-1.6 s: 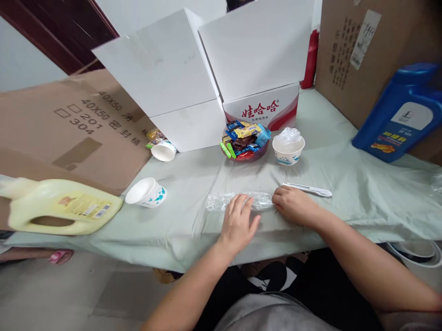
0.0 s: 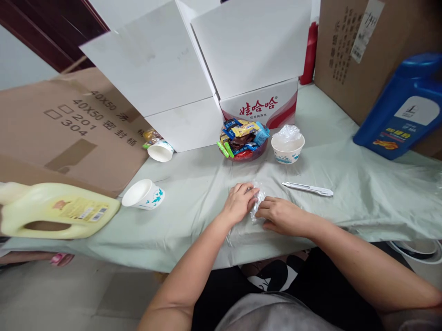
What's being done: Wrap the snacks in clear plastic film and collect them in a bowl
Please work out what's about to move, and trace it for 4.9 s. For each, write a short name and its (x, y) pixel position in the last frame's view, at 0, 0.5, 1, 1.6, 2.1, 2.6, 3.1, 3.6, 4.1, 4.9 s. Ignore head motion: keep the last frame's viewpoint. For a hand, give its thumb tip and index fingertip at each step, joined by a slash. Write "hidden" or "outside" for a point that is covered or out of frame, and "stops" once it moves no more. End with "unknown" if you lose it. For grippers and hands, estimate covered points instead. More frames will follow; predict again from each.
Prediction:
clear plastic film sheet: (257, 204) (259, 212) (260, 199) (257, 201) (267, 198) hidden hidden hidden hidden hidden
paper bowl holding crumpled film: (288, 148) (288, 148) (288, 148) (288, 148) (288, 148) (285, 144) (315, 131) (301, 98) stops
red bowl of snack packets: (244, 141) (244, 141) (244, 141) (244, 141) (244, 141) (244, 141) (244, 141) (244, 141) (249, 144) (324, 121)
left hand: (255, 198)/(259, 192) (259, 211)/(265, 208) (256, 206)/(257, 206) (257, 212)/(255, 200) (249, 203)/(249, 196) (250, 207)/(251, 203) (249, 210)/(252, 204) stops
right hand: (264, 224)/(260, 219) (272, 222)/(269, 226) (265, 192)/(267, 191) (259, 198)/(257, 193) (269, 186)/(260, 189) (276, 162)/(278, 149) (321, 140)/(318, 134) (283, 130)/(276, 130) (264, 155)/(266, 154) (326, 138)/(332, 139)

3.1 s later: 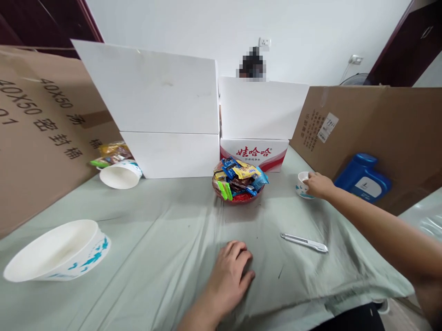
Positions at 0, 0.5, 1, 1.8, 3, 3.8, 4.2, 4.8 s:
paper bowl holding crumpled film: (305, 185) (296, 158) (296, 158) (296, 158) hidden hidden hidden hidden
red bowl of snack packets: (239, 182) (239, 182) (246, 185) (308, 177) (299, 160) stops
right hand: (309, 193)/(304, 186) (280, 179)/(273, 177) (264, 201)/(265, 200) (313, 192)/(317, 194) (222, 197)/(221, 194) (198, 229)/(194, 233) (197, 230)/(193, 232) (198, 226)/(194, 228)

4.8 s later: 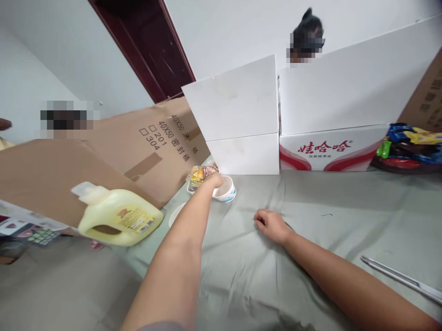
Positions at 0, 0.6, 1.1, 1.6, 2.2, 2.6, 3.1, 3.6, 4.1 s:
empty paper bowl with teal print: hidden (278, 205) (297, 211) (297, 208) (332, 193) (358, 199) stops
white square bowl: hidden (240, 204) (244, 201) (244, 201) (244, 201) (244, 201) (247, 200) (254, 206) (258, 216)
yellow snack packet: hidden (211, 163) (211, 163) (212, 165) (214, 168) (267, 229) (296, 240) (304, 229) (306, 225)
clear plastic film sheet: hidden hidden hidden hidden (213, 167) (266, 231) (289, 241) (296, 226) (298, 221)
pile of film-wrapped snacks: hidden (242, 189) (245, 193) (245, 193) (245, 193) (245, 193) (249, 192) (254, 198) (259, 206)
right hand: (259, 221)/(255, 221) (289, 220)/(287, 217) (311, 229)/(306, 225) (315, 231)/(305, 226) (333, 210)/(325, 204) (318, 227)/(315, 206) (299, 256)/(289, 223) (301, 236)/(300, 212) (303, 231)/(304, 209)

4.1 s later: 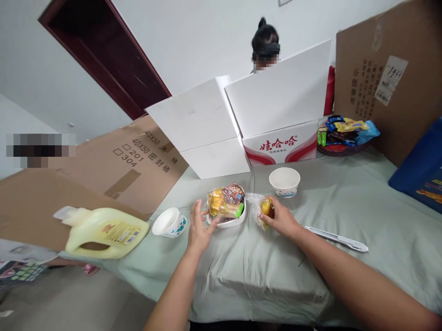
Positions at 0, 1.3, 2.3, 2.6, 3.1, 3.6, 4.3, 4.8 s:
white square bowl: (227, 211) (216, 212) (255, 170) (262, 168) (262, 182) stops
yellow snack packet: (266, 211) (182, 215) (194, 223) (193, 223) (182, 228) (268, 231) (279, 240) (277, 214)
clear plastic film sheet: (259, 209) (178, 217) (190, 224) (190, 223) (178, 230) (266, 230) (277, 236) (261, 216)
pile of film-wrapped snacks: (227, 201) (207, 204) (214, 213) stops
white utility knife: (337, 239) (337, 239) (337, 239) (337, 239) (337, 239) (325, 234) (323, 228) (335, 227)
left hand: (216, 216)/(202, 199) (184, 223)/(185, 208) (197, 230)/(193, 223) (197, 232)/(191, 224) (182, 237)/(176, 231) (255, 242)/(263, 231) (262, 238)/(268, 226) (238, 223)/(236, 222)
right hand: (263, 216)/(265, 198) (220, 205)/(222, 206) (257, 172)/(265, 166) (271, 166)/(277, 164) (267, 192)/(270, 189) (331, 236)/(324, 228) (328, 229)/(319, 226) (297, 215)/(288, 213)

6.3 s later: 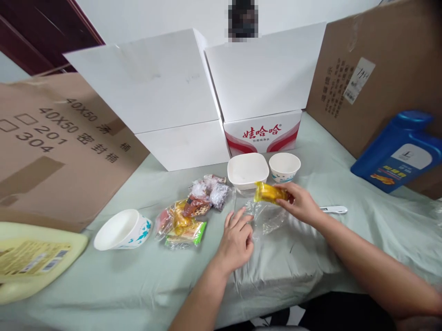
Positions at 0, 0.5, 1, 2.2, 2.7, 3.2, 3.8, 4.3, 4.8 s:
yellow snack packet: (272, 194) (252, 176) stops
clear plastic film sheet: (261, 215) (257, 215) (260, 244) (269, 244) (271, 228) (269, 231) (265, 225) (259, 220) (261, 222)
left hand: (246, 238)/(252, 239) (247, 237)/(253, 228) (250, 267)/(253, 254) (233, 272)/(236, 276) (231, 224)/(232, 227) (232, 225)/(234, 225) (230, 222)/(231, 222) (222, 220)/(221, 213) (230, 226)/(233, 218)
right hand: (276, 199)/(273, 187) (264, 230)/(256, 213) (288, 245)/(282, 252) (326, 262)/(317, 262) (303, 204)/(297, 200) (282, 210)/(271, 199) (286, 213)/(282, 207) (291, 212)/(289, 198) (287, 211)/(287, 199)

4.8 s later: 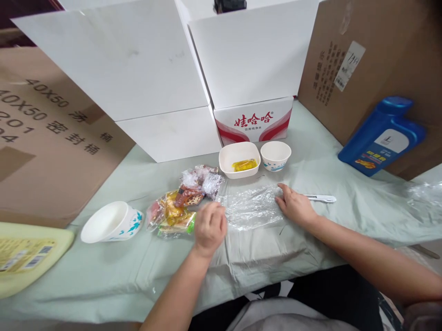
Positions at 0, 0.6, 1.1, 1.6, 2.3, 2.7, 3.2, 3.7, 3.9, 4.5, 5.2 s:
clear plastic film sheet: (253, 208) (252, 210) (260, 214) (266, 218) (265, 216) (264, 213) (274, 215) (283, 236) (276, 222) (265, 211) (262, 206)
left hand: (223, 213)/(226, 205) (243, 227)/(245, 206) (242, 235)/(238, 223) (223, 226)/(226, 228) (228, 211)/(227, 207) (229, 212)/(229, 209) (259, 230)/(259, 210) (272, 242)/(277, 227) (272, 255)/(278, 248) (262, 239)/(268, 227) (262, 234)/(264, 224)
right hand: (278, 197)/(278, 186) (269, 221)/(263, 197) (296, 254)/(283, 221) (310, 237)/(302, 234) (302, 207)/(301, 204) (302, 209)/(300, 200) (297, 246)/(293, 213) (319, 273)/(303, 277) (288, 227)/(278, 231) (257, 195)/(258, 195) (271, 237)/(265, 224)

